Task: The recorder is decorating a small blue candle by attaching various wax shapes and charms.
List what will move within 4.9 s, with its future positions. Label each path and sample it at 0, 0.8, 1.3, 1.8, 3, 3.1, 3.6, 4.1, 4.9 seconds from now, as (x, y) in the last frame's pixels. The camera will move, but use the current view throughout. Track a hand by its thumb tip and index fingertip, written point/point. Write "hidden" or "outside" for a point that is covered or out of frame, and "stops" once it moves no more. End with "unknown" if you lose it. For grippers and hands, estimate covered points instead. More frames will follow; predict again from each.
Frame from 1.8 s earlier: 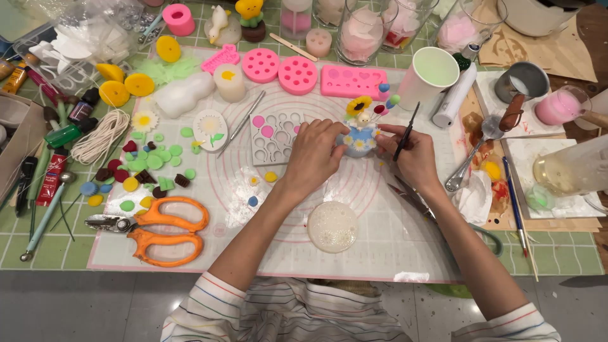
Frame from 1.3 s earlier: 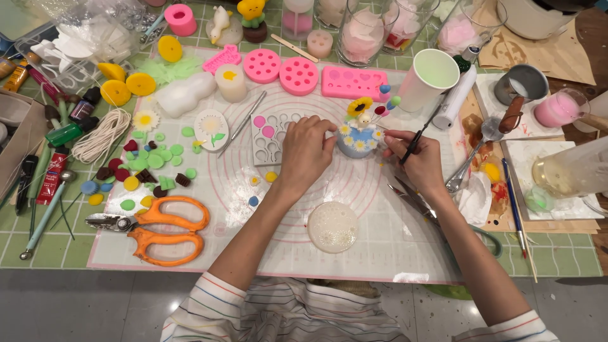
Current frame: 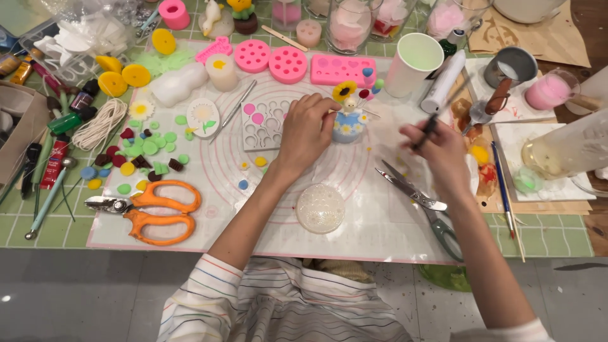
small black-handled scissors: (429, 127) (397, 108) (395, 107) (397, 109) (394, 163) (407, 166) (398, 187) (381, 202) (419, 215)
small white wax daisy: (281, 191) (281, 191) (281, 191) (281, 191) (281, 191) (281, 191) (279, 192) (312, 170) (408, 167)
left hand: (333, 117)/(338, 110) (330, 114)/(332, 108) (330, 116)/(332, 111) (328, 116)/(330, 111) (233, 178)/(235, 174) (243, 184)/(245, 179) (275, 199)/(274, 188) (303, 173)/(307, 167) (403, 160)/(409, 160)
right hand: (410, 129)/(411, 128) (369, 116)/(383, 117) (366, 118)/(380, 119) (370, 119)/(381, 119) (368, 171)/(368, 174) (382, 172)/(380, 174) (387, 198)/(374, 207) (374, 216)/(365, 224) (408, 233)/(410, 239)

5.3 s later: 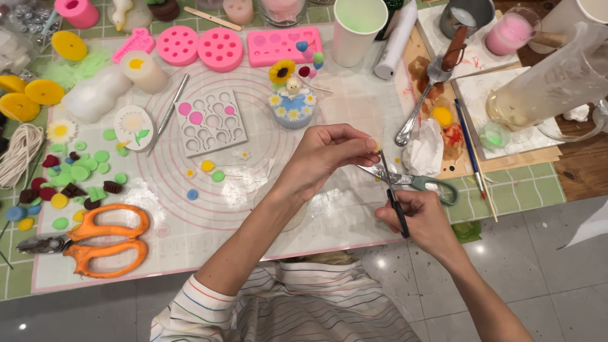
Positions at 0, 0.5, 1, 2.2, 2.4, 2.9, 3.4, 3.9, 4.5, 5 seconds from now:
small black-handled scissors: (394, 198) (407, 192) (423, 193) (454, 190) (492, 183) (456, 197) (457, 201) (455, 200) (457, 202) (504, 173)
small white wax daisy: (376, 147) (396, 141) (421, 143) (449, 146) (450, 146) (450, 141) (448, 145) (445, 143) (442, 147) (444, 157)
left hand: (367, 143)/(372, 143) (384, 140)/(393, 141) (411, 138)/(417, 140) (440, 142)/(446, 146) (441, 143)/(447, 140) (440, 139)/(452, 128) (440, 140)/(452, 131) (437, 136)/(449, 128) (438, 142)/(448, 135) (438, 152)/(445, 143)
right hand: (379, 212)/(389, 221) (391, 206)/(405, 221) (414, 203)/(419, 223) (444, 197)/(441, 222) (505, 187)/(457, 204) (445, 209)/(444, 220) (439, 213)/(448, 226) (445, 212)/(449, 225) (438, 213)/(460, 234) (456, 175)/(455, 169)

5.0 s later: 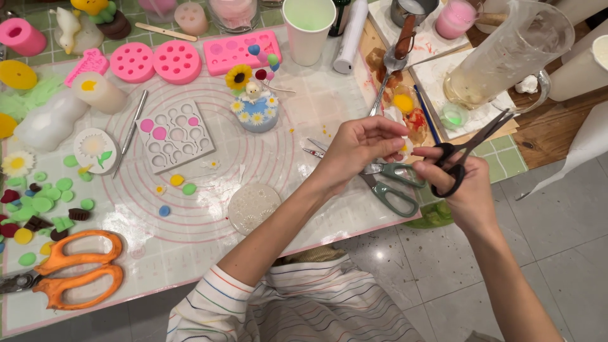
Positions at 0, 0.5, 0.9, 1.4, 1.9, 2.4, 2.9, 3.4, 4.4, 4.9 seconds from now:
small black-handled scissors: (463, 155) (464, 155) (460, 154) (468, 155) (481, 160) (468, 152) (426, 184) (419, 185) (444, 166) (425, 186)
small white wax daisy: (405, 147) (408, 152) (407, 152) (407, 152) (410, 148) (411, 146) (399, 127) (401, 131) (404, 136) (399, 132)
left hand: (398, 143)/(404, 133) (402, 147)/(408, 141) (401, 148)/(408, 141) (401, 145)/(410, 141) (406, 155)/(414, 136) (402, 148)/(407, 145) (388, 130)/(398, 131) (391, 131)/(398, 131) (395, 134)/(402, 136) (388, 130)/(396, 130)
right hand: (420, 163)/(419, 157) (417, 160)/(414, 157) (416, 160)/(414, 158) (430, 160)/(421, 158) (436, 168)/(430, 163) (417, 153)/(416, 152) (410, 194)/(413, 206) (403, 198)/(420, 215) (420, 171)/(411, 187) (410, 198)/(428, 215)

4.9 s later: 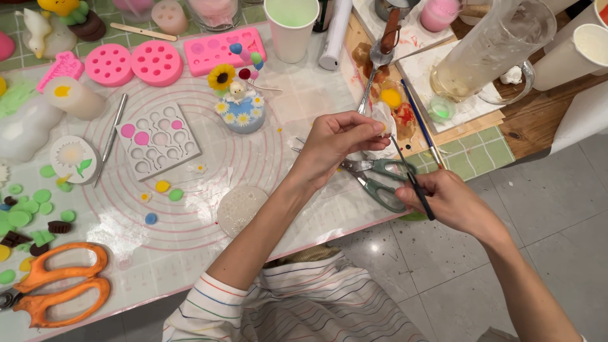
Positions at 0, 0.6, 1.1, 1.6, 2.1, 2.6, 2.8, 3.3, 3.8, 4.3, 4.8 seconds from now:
small black-handled scissors: (413, 181) (411, 178) (409, 182) (418, 172) (474, 152) (479, 154) (436, 168) (401, 180) (402, 179) (462, 149) (450, 156)
small white wax daisy: (384, 128) (385, 131) (384, 130) (388, 133) (421, 150) (426, 148) (398, 128) (393, 121) (393, 123) (406, 133) (404, 130)
left hand: (373, 126)/(382, 126) (376, 130)/(382, 130) (372, 130)/(381, 131) (376, 131)/(385, 133) (402, 147)/(409, 151) (415, 148)/(421, 145) (388, 130)/(397, 128) (378, 124)/(388, 122) (379, 126)/(389, 124) (389, 134)/(399, 131) (391, 131)/(400, 129)
right hand: (398, 193)/(418, 209) (392, 193)/(421, 212) (398, 192)/(410, 215) (402, 184)/(409, 204) (426, 154)/(420, 152) (437, 149)/(427, 157) (419, 171)/(407, 185) (387, 190)/(390, 211) (385, 189)/(395, 213) (416, 144)/(409, 138) (411, 157)/(408, 166)

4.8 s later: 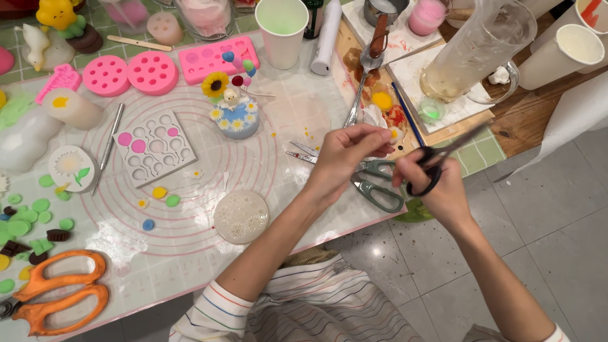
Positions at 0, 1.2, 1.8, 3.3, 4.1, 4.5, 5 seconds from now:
small black-handled scissors: (440, 159) (407, 188) (434, 158) (404, 128) (375, 144) stops
small white wax daisy: (394, 134) (374, 145) (382, 152) (221, 133) (232, 138) (246, 147) (262, 143)
left hand: (382, 135)/(391, 133) (364, 140)/(369, 143) (373, 149)/(380, 150) (216, 135)/(214, 129) (225, 141)/(221, 127) (238, 149)/(231, 141) (212, 132)/(214, 130)
right hand: (403, 160)/(400, 169) (392, 201)/(411, 223) (392, 161)/(390, 153) (413, 141)/(403, 130) (237, 157)/(225, 126) (248, 157)/(243, 138) (266, 145)/(266, 137)

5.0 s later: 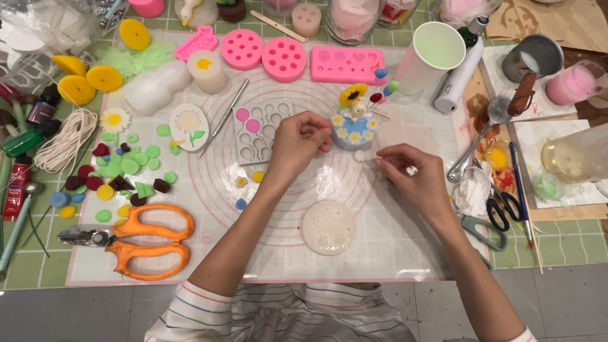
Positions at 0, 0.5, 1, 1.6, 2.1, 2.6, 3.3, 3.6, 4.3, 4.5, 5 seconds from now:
small white wax daisy: (374, 159) (363, 155) (366, 155) (336, 127) (334, 120) (332, 119) (331, 120) (338, 124) (362, 139) stops
small white wax daisy: (354, 137) (354, 137) (354, 137) (354, 137) (354, 137) (354, 137) (354, 137) (354, 137) (383, 157) (376, 160) (374, 165)
left hand: (328, 130)/(330, 129) (319, 119)/(319, 116) (347, 147)/(348, 145) (334, 131)/(334, 132) (326, 121)/(327, 125) (325, 118)/(326, 122) (323, 120)/(325, 123) (334, 126)/(334, 128) (360, 140)/(351, 144) (360, 140)/(349, 144) (365, 149)/(366, 130)
right hand: (379, 163)/(380, 154) (365, 163)/(369, 154) (374, 159)/(366, 160) (376, 154)/(375, 146) (339, 144)/(347, 125) (335, 131)/(347, 118) (345, 141)/(359, 127) (356, 157)/(361, 132) (379, 172)/(387, 149) (374, 173)/(381, 154) (375, 177)/(380, 157)

